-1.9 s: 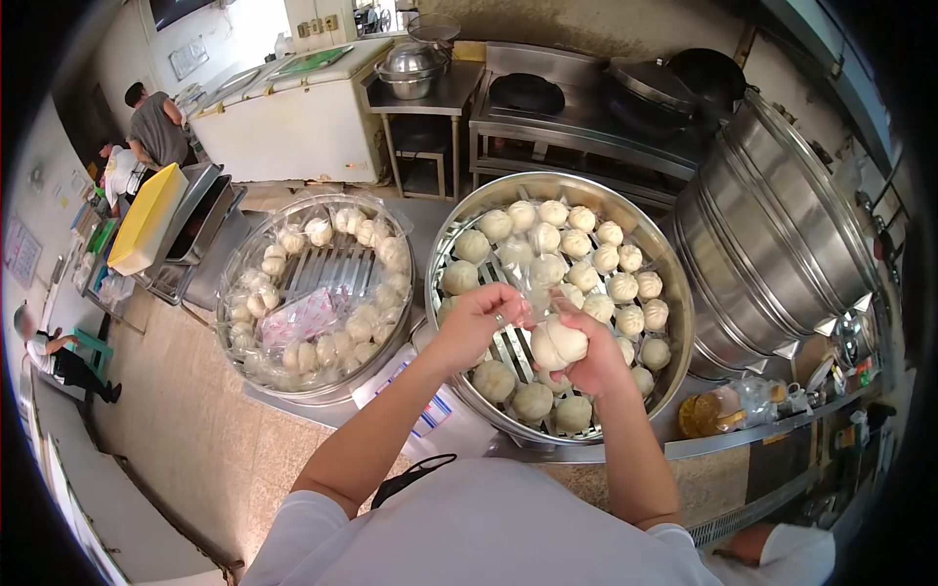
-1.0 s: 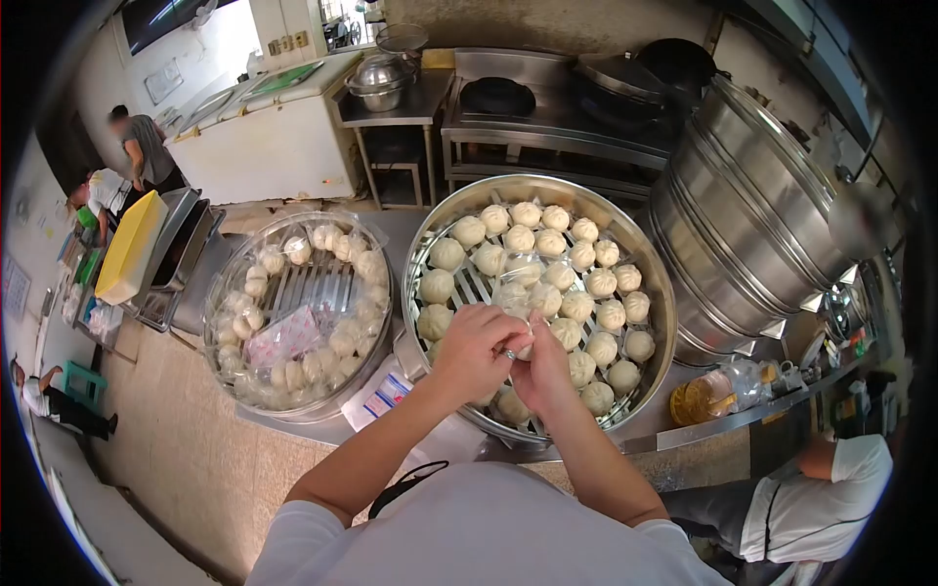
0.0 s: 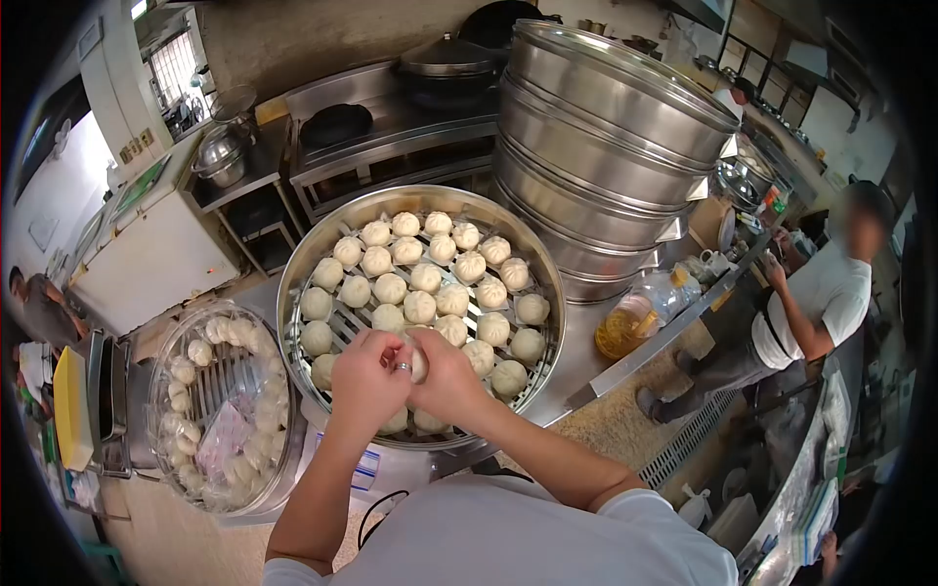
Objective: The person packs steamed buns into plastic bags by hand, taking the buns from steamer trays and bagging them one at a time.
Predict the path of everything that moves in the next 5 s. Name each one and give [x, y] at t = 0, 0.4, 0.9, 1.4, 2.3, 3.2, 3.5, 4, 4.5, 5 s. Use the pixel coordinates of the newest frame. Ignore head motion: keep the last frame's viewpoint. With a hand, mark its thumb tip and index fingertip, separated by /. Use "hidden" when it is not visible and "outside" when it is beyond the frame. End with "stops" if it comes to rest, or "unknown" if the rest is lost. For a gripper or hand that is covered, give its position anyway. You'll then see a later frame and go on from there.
clear plastic bag with buns: [415, 362] [412, 347] [391, 358] [376, 387] [346, 445] [275, 437] [271, 443] [256, 388] [254, 372] [251, 369]
left hand: [409, 351]/[398, 349] [399, 365]/[398, 360] [396, 381]/[392, 382] [386, 379]/[385, 382] [373, 452]/[351, 414] [236, 431]/[257, 421] [270, 452]/[256, 427] [228, 400]/[234, 392] [237, 375]/[230, 367] [228, 429]/[219, 421]
right hand: [403, 380]/[411, 331] [404, 393]/[409, 364] [404, 388]/[412, 381] [397, 396]/[401, 392] [278, 445]/[289, 442] [258, 462]/[235, 433] [243, 449]/[243, 418] [249, 415]/[243, 401] [342, 411]/[343, 394] [337, 414]/[335, 400]

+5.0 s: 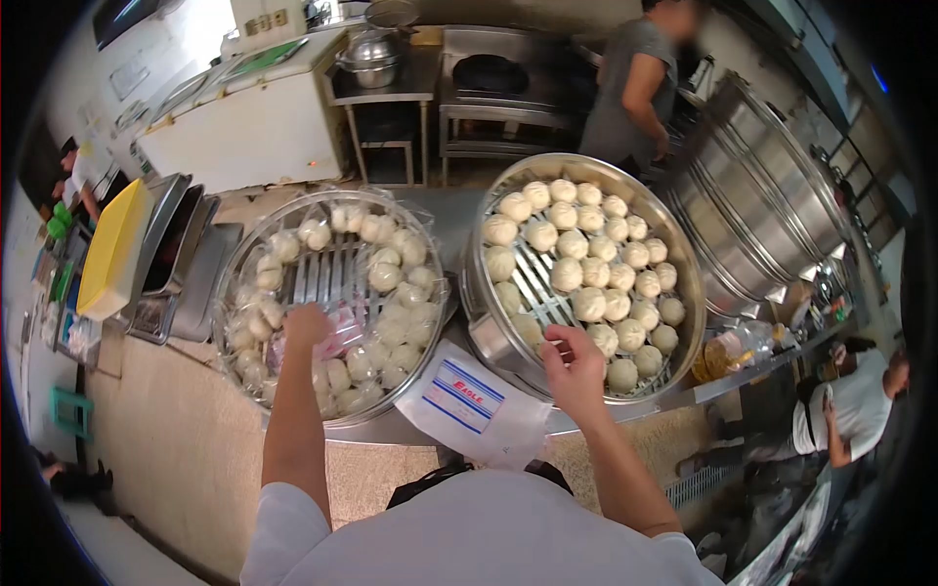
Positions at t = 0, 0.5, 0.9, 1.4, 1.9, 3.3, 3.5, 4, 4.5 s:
red-printed pack of plastic bags: [328, 334] [330, 286] [591, 279] [655, 306] [634, 304] [663, 273] [647, 271] [636, 266] [624, 236]
clear plastic bag: hidden hidden hidden hidden hidden [708, 269] [700, 274] [682, 256] [707, 275]
left hand: [327, 326]/[316, 313] [308, 294]/[305, 282] [548, 284]/[553, 262] [660, 293]/[648, 277] [624, 313]/[608, 299] [641, 276]/[647, 242] [638, 298]/[644, 266] [632, 291]/[643, 267] [627, 261]/[632, 239]
right hand: [547, 345]/[548, 332] [548, 350]/[550, 336] [642, 326]/[636, 317] [671, 300]/[663, 301] [658, 305]/[662, 314] [711, 282]/[706, 286] [702, 284]/[698, 287] [683, 266]/[680, 267] [717, 261]/[715, 267]

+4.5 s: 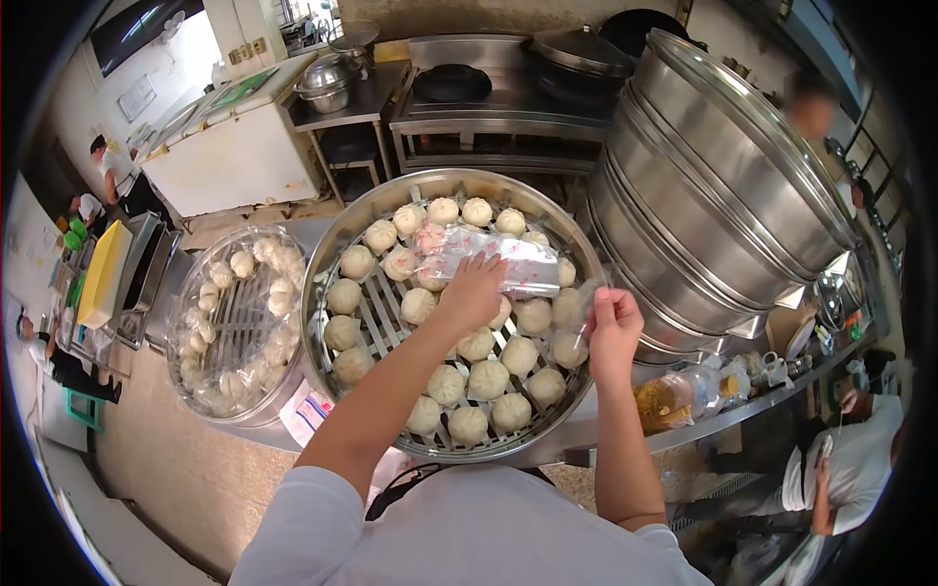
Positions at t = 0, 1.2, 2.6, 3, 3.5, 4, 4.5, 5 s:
clear plastic bag: [582, 311] [312, 267] [371, 280] [334, 276] [269, 281] [255, 285] [394, 280] [447, 344]
white steamed bun: [418, 305] hidden [400, 311] [365, 305] [313, 304] [302, 302] [407, 302] [452, 359]
white steamed bun: hidden hidden [347, 341] [443, 340] [399, 344] stops
white steamed bun: [344, 296] [344, 296] [344, 296] [344, 296] [344, 296] [334, 314] [411, 310] [454, 352]
left hand: [495, 290]/[502, 263] [297, 280]/[338, 287] [351, 293]/[375, 282] [310, 287]/[339, 277] [256, 295]/[281, 280] [243, 297]/[269, 274] [368, 271]/[394, 263] [424, 319]/[428, 311]
right hand: [599, 290]/[597, 300] [404, 318]/[400, 301] [393, 308]/[400, 300] [459, 309]/[469, 312] [349, 326]/[360, 321] [326, 325]/[332, 300] [414, 286]/[408, 275] [443, 332]/[434, 304]

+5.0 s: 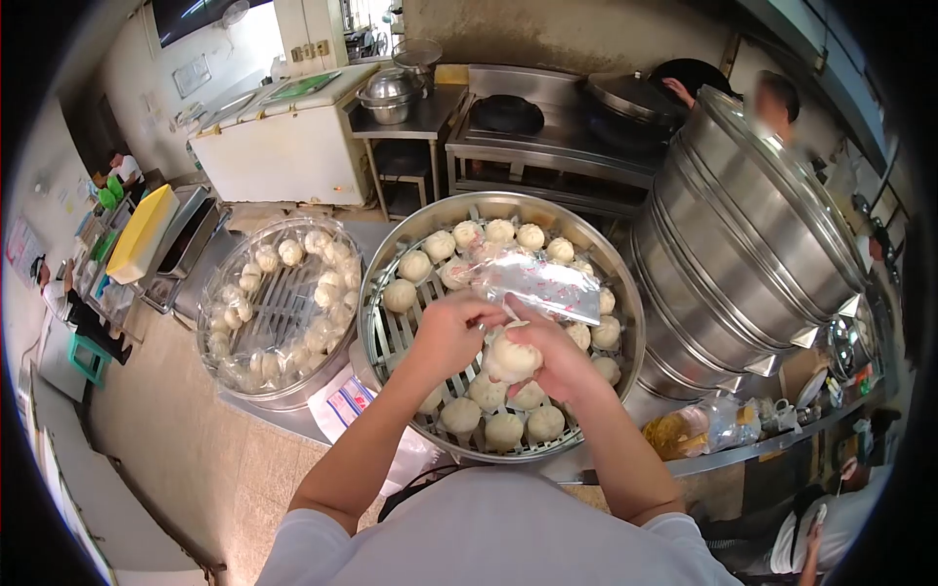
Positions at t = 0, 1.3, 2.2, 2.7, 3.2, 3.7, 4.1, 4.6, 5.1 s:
clear plastic bag: [510, 343] [523, 331] [514, 342] [510, 343] [498, 354] [454, 369] [369, 378] [300, 306] [309, 317]
white steamed bun: [500, 365] [516, 334] hidden hidden hidden hidden hidden [296, 316] [301, 320]
white steamed bun: [514, 352] [532, 334] hidden hidden hidden [456, 375] [370, 387] [305, 304] [314, 309]
left hand: [491, 318]/[496, 311] [508, 354]/[504, 352] [490, 354]/[491, 344] [496, 375]/[500, 367] [491, 385]/[492, 379] [430, 344]/[434, 346] [387, 395]/[380, 365] [290, 309]/[296, 299] [270, 359]/[265, 348]
right hand: [512, 329]/[500, 308] [542, 318]/[535, 311] [488, 370]/[490, 352] [495, 379]/[493, 363] [480, 385]/[469, 347] [442, 380]/[447, 356] [340, 359]/[333, 352] [366, 360]/[366, 349] [391, 377]/[394, 368]

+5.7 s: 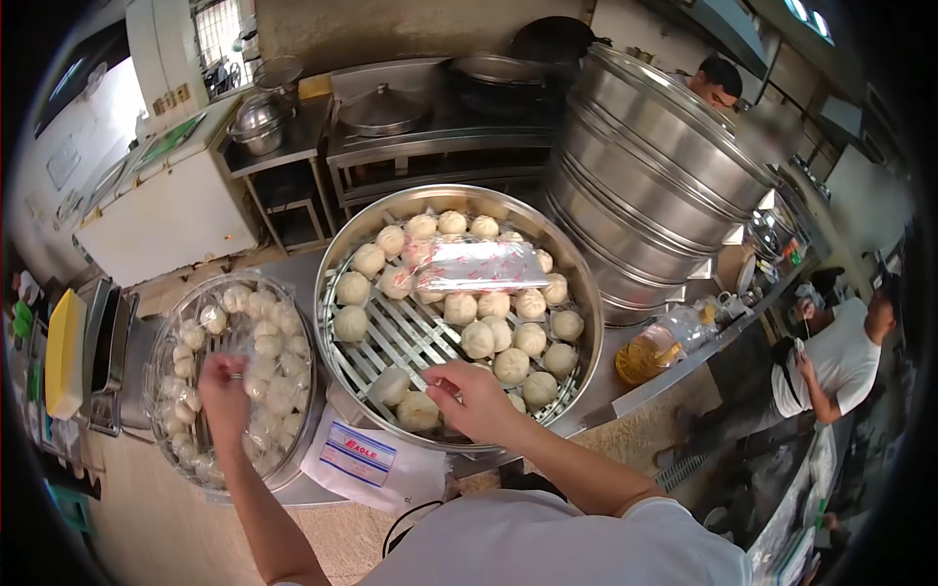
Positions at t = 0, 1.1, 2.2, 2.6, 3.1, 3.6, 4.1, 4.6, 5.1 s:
clear plastic bag: [234, 366] [698, 427] [653, 402] [468, 381] [260, 351] [279, 323] [404, 325] [337, 299] [335, 331]
white steamed bun: [390, 385] [390, 385] [390, 385] [389, 377] [388, 365] [353, 347] [398, 366] [436, 381] [436, 381]
white steamed bun: hidden [474, 381] [474, 381] [474, 381] [474, 381] [474, 381] [474, 381] [472, 378] [394, 363]
left hand: [236, 374]/[237, 366] [689, 404]/[683, 396] [654, 399]/[646, 409] [407, 397]/[415, 417] [291, 367]/[330, 362] [309, 338]/[337, 314] [398, 354]/[390, 368] [368, 325]/[398, 318] [352, 345]/[381, 329]
right hand: [433, 395]/[428, 375] [715, 402]/[708, 405] [670, 422]/[675, 402] [529, 373]/[528, 367] [385, 371]/[386, 365] [403, 338]/[396, 330] [463, 362]/[446, 351] [487, 388]/[467, 362] [477, 421]/[459, 388]

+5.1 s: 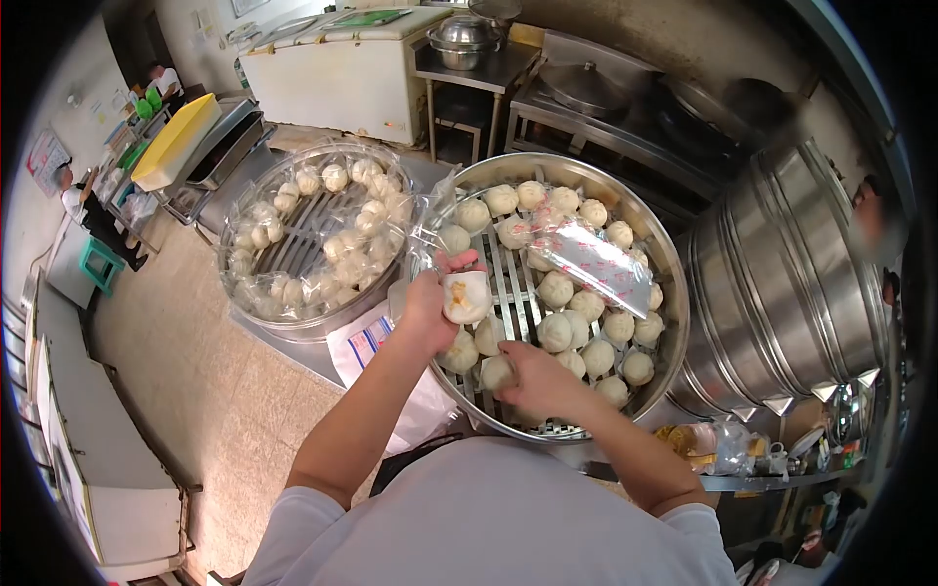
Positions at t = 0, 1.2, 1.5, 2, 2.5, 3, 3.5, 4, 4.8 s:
clear plastic bag: [431, 234] [533, 280] [564, 316] [566, 319] [568, 309] [567, 293] [562, 306] [528, 320] [492, 343]
white steamed bun: [466, 296] [525, 355] [542, 345] [545, 351] hidden hidden hidden hidden hidden
white steamed bun: [497, 375] [544, 348] [563, 339] [555, 344] [561, 327] [560, 300] [546, 313] [529, 326] hidden
left hand: [439, 256]/[473, 257] [510, 268]/[499, 289] [539, 297]/[531, 296] [540, 313]/[537, 318] [559, 339]/[553, 334] [554, 362]/[560, 350] [542, 336]/[551, 328] [569, 371]/[567, 366] [505, 359]/[504, 310]
right hand: [501, 393]/[506, 355] [556, 334]/[540, 322] [557, 341]/[548, 310] [564, 329]/[549, 305] [579, 311]/[574, 288] [574, 298]/[574, 281] [529, 348]/[536, 317] [532, 361]/[551, 303] [489, 341]/[500, 320]

